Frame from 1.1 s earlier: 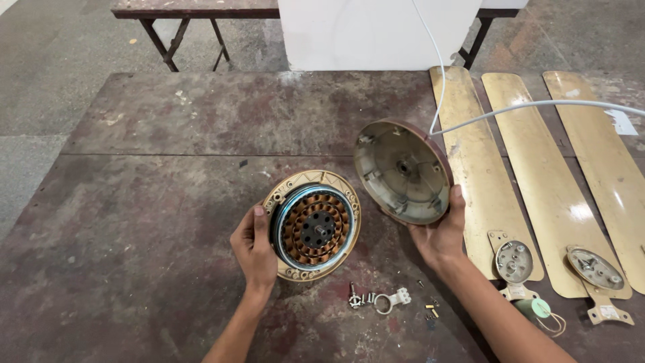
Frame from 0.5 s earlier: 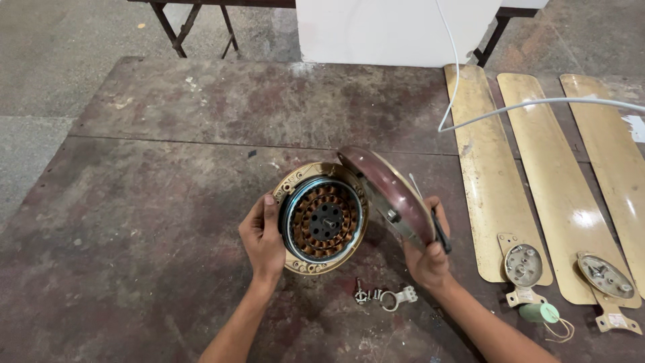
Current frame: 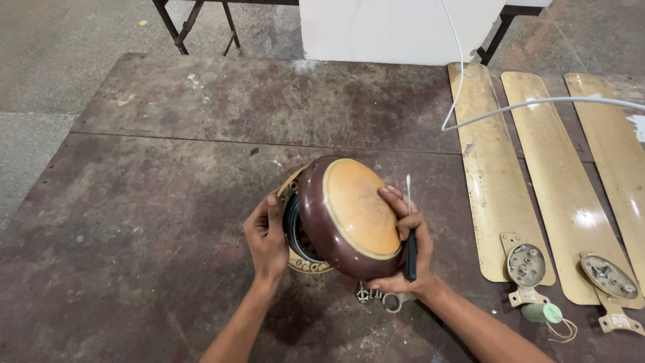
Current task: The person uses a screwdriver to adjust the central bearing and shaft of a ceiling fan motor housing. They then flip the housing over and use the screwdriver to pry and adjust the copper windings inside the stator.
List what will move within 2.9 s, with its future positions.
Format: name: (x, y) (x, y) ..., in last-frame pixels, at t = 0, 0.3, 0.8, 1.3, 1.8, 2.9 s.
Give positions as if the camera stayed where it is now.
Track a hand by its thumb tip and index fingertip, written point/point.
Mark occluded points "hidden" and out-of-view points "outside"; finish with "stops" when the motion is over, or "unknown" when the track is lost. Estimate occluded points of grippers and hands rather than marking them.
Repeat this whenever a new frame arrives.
tan fan motor housing with copper stator: (300, 224) (288, 216) (297, 204) (338, 214) (368, 212) (350, 179)
maroon and tan motor cover: (352, 216) (335, 220) (338, 221) (362, 221) (384, 217) (357, 210)
black-handled screwdriver: (410, 232) (386, 232) (383, 227) (398, 226) (408, 219) (427, 199)
left hand: (272, 199)/(286, 186) (277, 201)/(289, 189) (285, 208)/(295, 190) (336, 220)/(330, 186) (358, 224)/(356, 176) (351, 229)/(323, 184)
right hand: (368, 282)/(398, 230) (347, 287)/(376, 233) (348, 285)/(371, 225) (369, 292)/(381, 212) (384, 282)/(395, 192) (394, 219)/(419, 198)

